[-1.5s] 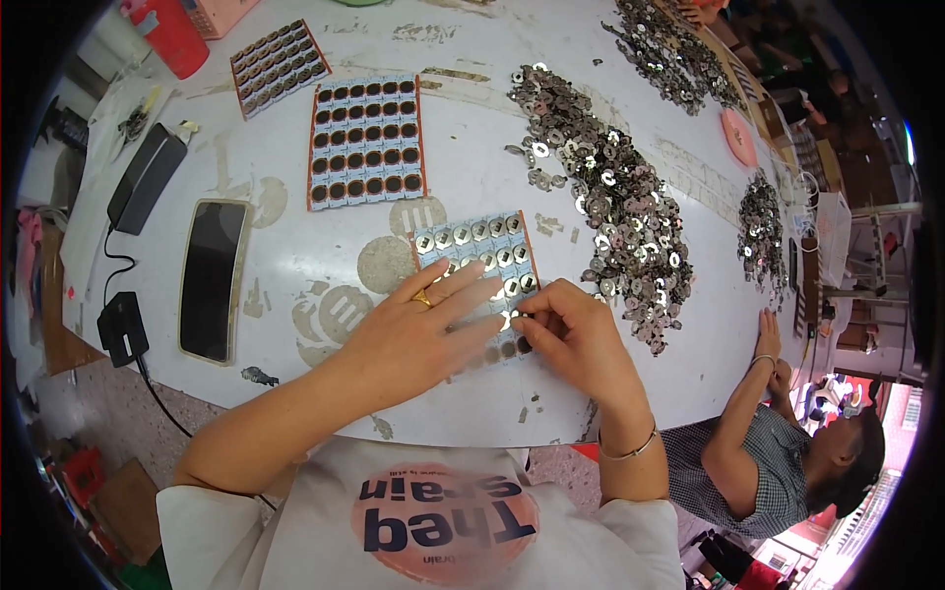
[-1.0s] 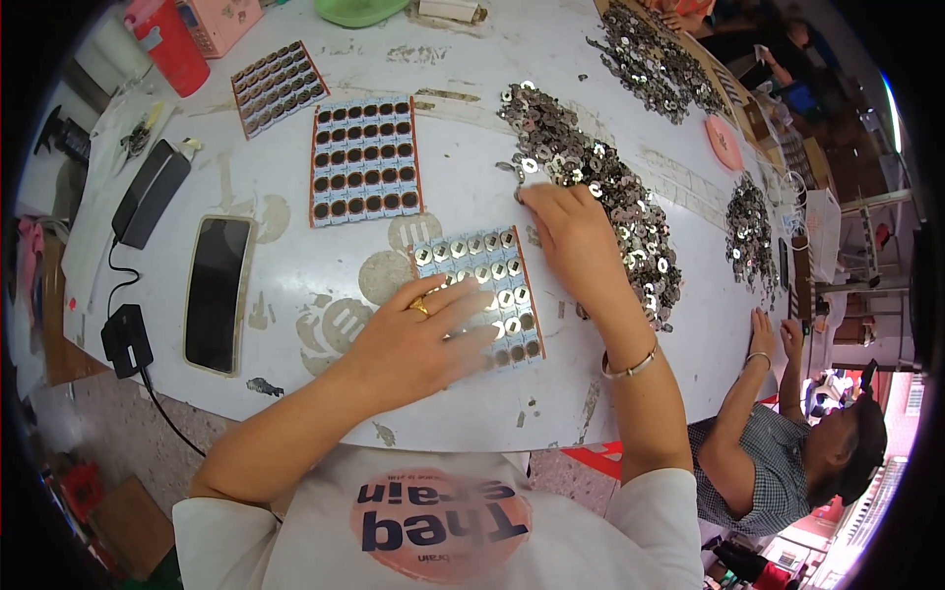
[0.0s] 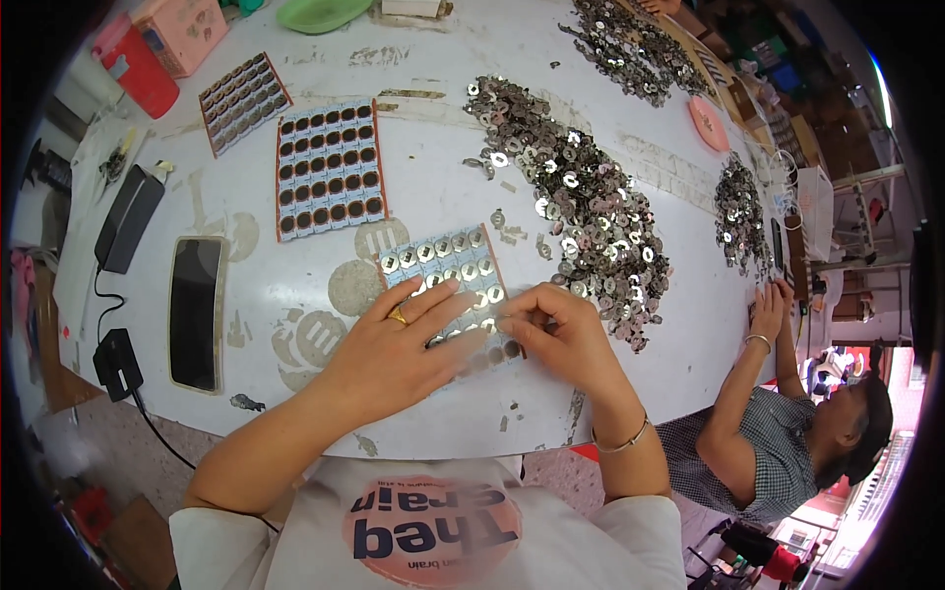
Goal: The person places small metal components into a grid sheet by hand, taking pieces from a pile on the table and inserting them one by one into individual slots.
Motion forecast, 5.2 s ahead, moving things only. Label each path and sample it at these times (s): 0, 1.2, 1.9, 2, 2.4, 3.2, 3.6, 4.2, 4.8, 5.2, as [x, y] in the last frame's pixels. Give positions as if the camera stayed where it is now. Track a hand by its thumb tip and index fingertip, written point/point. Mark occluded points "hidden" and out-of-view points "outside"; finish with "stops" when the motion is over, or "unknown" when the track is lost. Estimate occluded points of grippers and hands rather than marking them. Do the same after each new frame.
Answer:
small silver metal piece: hidden [516, 280] [441, 381] [441, 380] [441, 384] hidden hidden hidden hidden hidden
small silver metal piece: hidden hidden hidden hidden hidden [524, 226] [493, 285] [450, 386] [458, 372] [454, 374]
left hand: [447, 370]/[477, 338] [458, 348]/[463, 322] [422, 340]/[433, 305] [425, 346]/[434, 307] [429, 353]/[435, 310] [437, 365]/[439, 315] [441, 375]/[442, 318] [434, 378]/[440, 318] unknown
right hand: [505, 323]/[502, 316] [525, 290]/[516, 256] [457, 380]/[447, 371] [459, 381]/[450, 374] [457, 387]/[449, 377] [535, 242]/[520, 214] [508, 293]/[491, 270] [463, 390]/[458, 378] [464, 385]/[467, 367] [467, 383]/[465, 365]

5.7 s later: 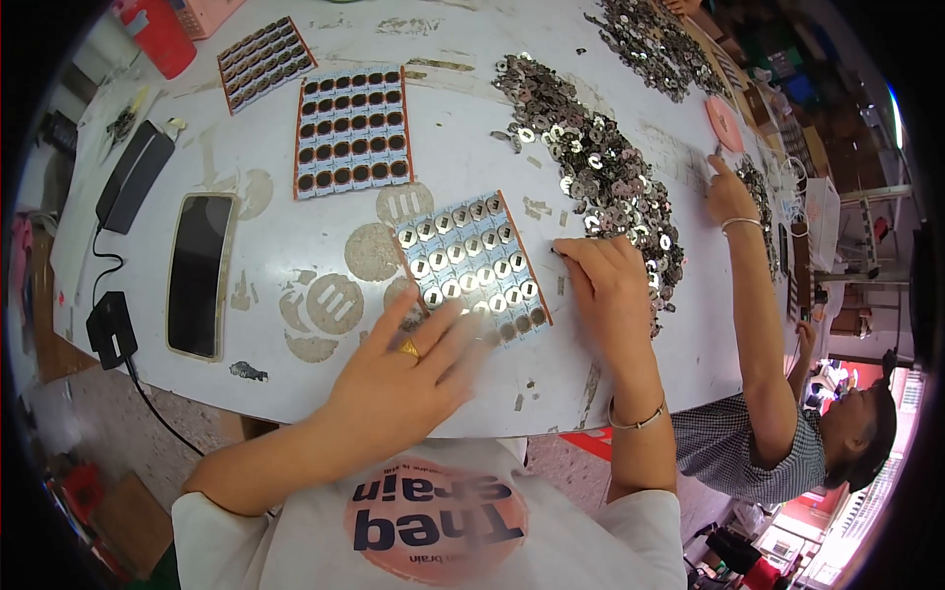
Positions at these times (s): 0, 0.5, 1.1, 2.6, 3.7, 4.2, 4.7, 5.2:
small silver metal piece: [557, 249] [498, 347] [490, 341] hidden hidden hidden hidden hidden
small silver metal piece: hidden hidden hidden [566, 289] [508, 343] [496, 343] stops
small silver metal piece: hidden hidden hidden hidden hidden hidden [600, 277] [554, 322]
left hand: [454, 392]/[472, 348] [484, 379]/[480, 356] [449, 377]/[459, 358] stops
right hand: [573, 264]/[563, 246] [514, 360]/[502, 344] [510, 348]/[504, 333] [576, 304]/[576, 283] [519, 346]/[512, 334] [503, 353]/[507, 335] [593, 307]/[592, 283] [561, 320]/[558, 308]

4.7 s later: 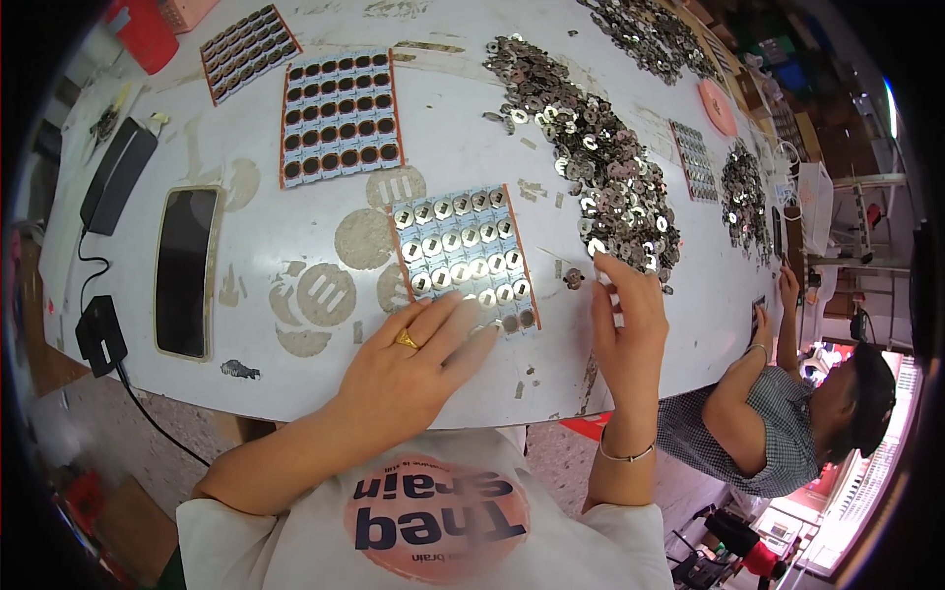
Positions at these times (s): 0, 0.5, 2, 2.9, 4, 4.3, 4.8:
blue grid sheet with silver pieces: [464, 265] [464, 265] [464, 265] [464, 265] [386, 402] [213, 39] [239, 53]
blue grid sheet with dark slots: [341, 115] [341, 115] [341, 115] [341, 115] [334, 117] [339, 115] [447, 294]
small silver metal piece: [598, 258] [552, 306] [510, 327] [506, 328] hidden hidden hidden
small silver metal piece: [573, 277] [573, 277] [573, 277] [524, 322] hidden hidden hidden
left hand: [446, 364]/[483, 336] [442, 364]/[482, 337] [444, 371]/[482, 338] [445, 369]/[493, 343] [343, 446]/[361, 427] [133, 134]/[148, 79] [247, 123]/[255, 86]
right hand: [591, 289]/[590, 264] [560, 303]/[556, 291] [530, 331]/[534, 321] [529, 330]/[529, 314] [408, 195]/[381, 141] [378, 176]/[353, 145] [509, 353]/[493, 338]

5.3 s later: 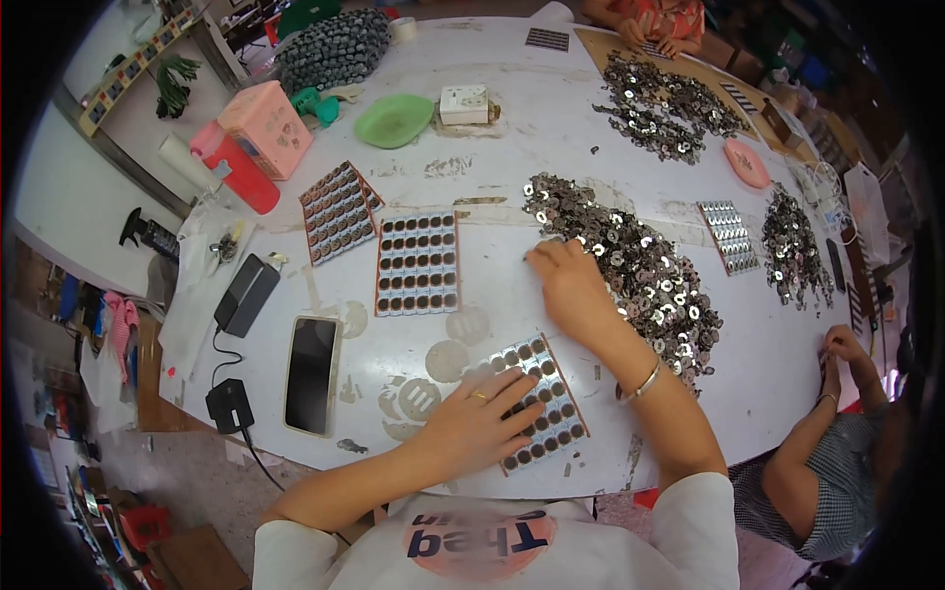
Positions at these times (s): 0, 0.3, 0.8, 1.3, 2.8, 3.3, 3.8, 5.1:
small silver metal piece: [529, 257] [532, 301] [495, 346] [486, 371] hidden hidden hidden hidden
small silver metal piece: hidden hidden hidden hidden [531, 325] [487, 372] [478, 372] hidden
left hand: [521, 441]/[535, 405] [530, 446]/[544, 416] [492, 449]/[502, 423] [494, 443]/[496, 423] [502, 437]/[493, 400] [504, 439]/[495, 399] [498, 439]/[491, 399] [467, 427]/[481, 379]
right hand: [551, 276]/[531, 253] [559, 318]/[535, 297] [507, 344]/[496, 331] [503, 369]/[494, 360] [538, 333]/[533, 315] [515, 375]/[499, 368] [500, 372]/[495, 360] [469, 367]/[474, 360]

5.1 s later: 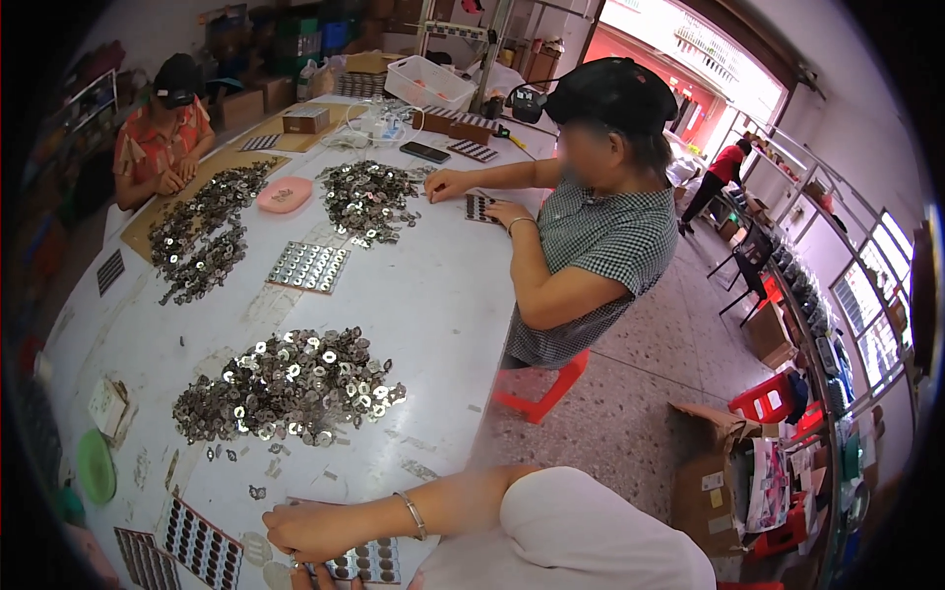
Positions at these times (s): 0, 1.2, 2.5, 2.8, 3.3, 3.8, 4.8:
small silver metal piece: [239, 516] [239, 516] [239, 516] [239, 516] [239, 516] [240, 506] [260, 551]
left hand: [356, 584]/[310, 559] [381, 568]/[337, 560] [365, 566]/[333, 558] [382, 565]/[338, 558] [381, 564]/[345, 563] [377, 554]/[351, 557] [346, 551]/[334, 552]
right hand: [305, 558]/[299, 551] [274, 488]/[257, 492] [315, 524]/[308, 526] [314, 527]/[306, 524] [291, 506]/[270, 506] [270, 481]/[251, 481] [283, 531]/[265, 539]

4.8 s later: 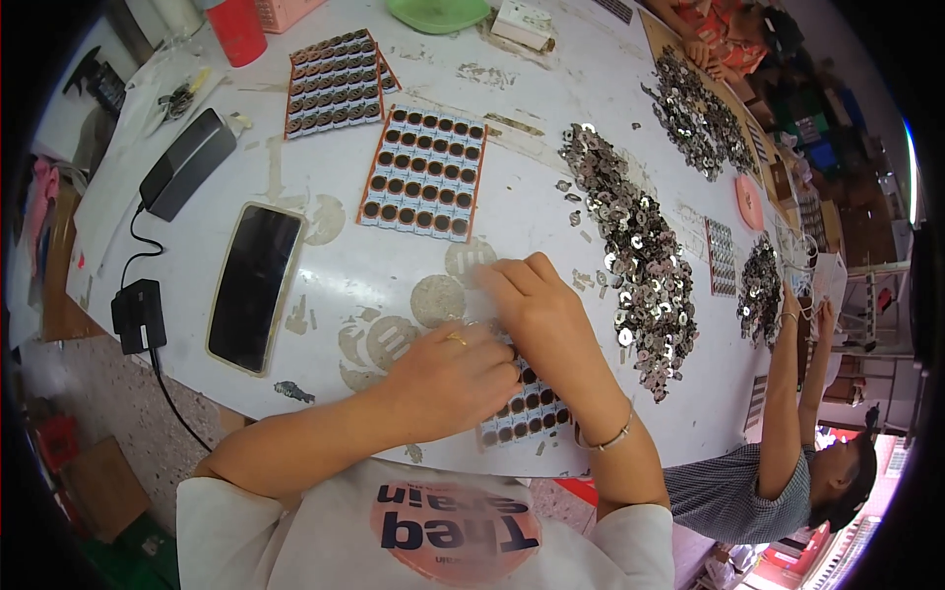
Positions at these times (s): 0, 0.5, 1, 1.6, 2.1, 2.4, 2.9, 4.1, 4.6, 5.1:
small silver metal piece: [522, 296] [504, 324] [525, 322] [513, 325] [523, 318] hidden hidden hidden hidden hidden
small silver metal piece: hidden hidden hidden hidden hidden [575, 204] [518, 326] [533, 322] stops
small silver metal piece: hidden hidden hidden hidden hidden hidden hidden hidden [549, 220] [534, 252]
left hand: [507, 384]/[507, 372] [487, 353]/[498, 333] [494, 381]/[498, 358] [490, 401]/[493, 365] [492, 399]/[490, 376] [495, 397]/[489, 377] [503, 382]/[514, 342] [493, 401]/[495, 368] stops
right hand: [509, 298]/[489, 273] [514, 336]/[510, 318] [538, 328]/[532, 321] [526, 332]/[522, 313] [543, 320]/[543, 304] [579, 225]/[574, 212] [537, 341]/[529, 329] [541, 330]/[542, 316] [570, 227]/[558, 207] [544, 262]/[540, 240]

